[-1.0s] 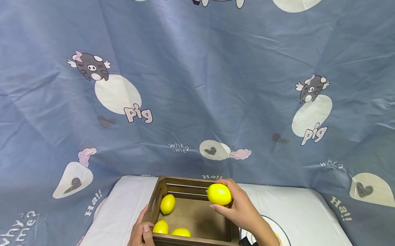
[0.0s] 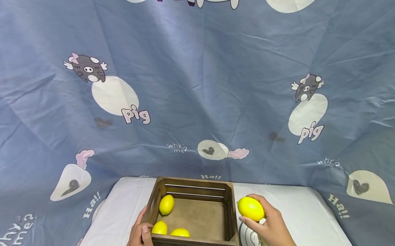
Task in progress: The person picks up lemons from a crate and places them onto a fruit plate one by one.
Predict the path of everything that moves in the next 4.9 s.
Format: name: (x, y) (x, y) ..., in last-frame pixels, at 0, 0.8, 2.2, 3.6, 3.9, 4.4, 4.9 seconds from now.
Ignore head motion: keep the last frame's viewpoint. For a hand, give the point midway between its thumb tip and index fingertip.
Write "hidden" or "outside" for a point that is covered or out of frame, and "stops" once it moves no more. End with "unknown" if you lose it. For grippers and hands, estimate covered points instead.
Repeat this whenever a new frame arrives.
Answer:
yellow lemon: (251, 208) (277, 224) (277, 227) (278, 227) (276, 227) (273, 226) (271, 227)
right hand: (238, 206) (266, 220) (268, 222) (270, 224) (270, 224) (267, 223) (265, 224)

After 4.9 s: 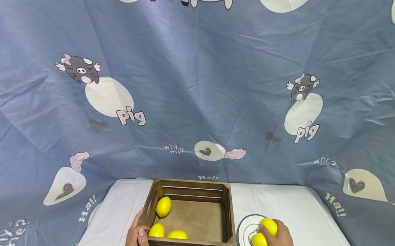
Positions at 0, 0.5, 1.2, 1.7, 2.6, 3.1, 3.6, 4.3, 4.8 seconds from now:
right hand: (263, 224) (263, 225) (263, 225) (264, 223) (265, 223) (265, 224) (266, 224) (257, 213) (234, 206)

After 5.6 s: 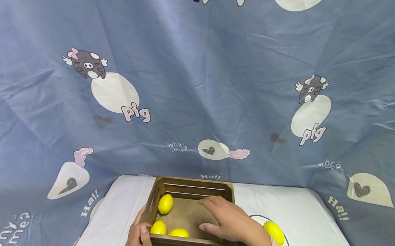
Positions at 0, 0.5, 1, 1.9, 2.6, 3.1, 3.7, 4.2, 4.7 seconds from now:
yellow lemon: (178, 234) (178, 234) (178, 234) (178, 234) (176, 232) (179, 231) (180, 228) (180, 226) (179, 225)
right hand: (195, 214) (178, 220) (168, 213) (163, 226) (172, 230) (178, 231) stops

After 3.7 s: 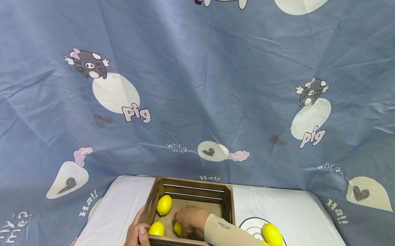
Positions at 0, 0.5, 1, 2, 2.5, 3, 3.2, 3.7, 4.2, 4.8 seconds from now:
yellow lemon: (179, 229) (179, 227) (178, 226) (178, 223) (177, 223) (176, 222) (176, 222) (176, 220) (175, 219) (175, 217)
right hand: (178, 230) (179, 230) (177, 229) (176, 226) (175, 227) (174, 227) (174, 227) (173, 226) (172, 225) (171, 222)

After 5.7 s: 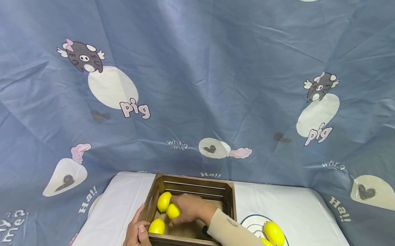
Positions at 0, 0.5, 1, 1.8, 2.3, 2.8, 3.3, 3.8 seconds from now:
yellow lemon: (173, 211) (172, 208) (171, 201) (171, 197) (175, 192) (192, 199) (228, 212) (263, 217)
right hand: (167, 217) (163, 212) (161, 204) (160, 199) (164, 196) (181, 199) (214, 212) (249, 214)

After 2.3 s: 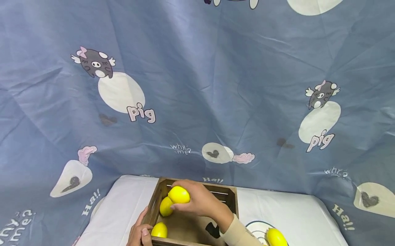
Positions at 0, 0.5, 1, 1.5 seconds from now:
yellow lemon: (179, 195) (196, 202) (232, 215) (266, 222)
right hand: (168, 198) (185, 202) (218, 215) (252, 218)

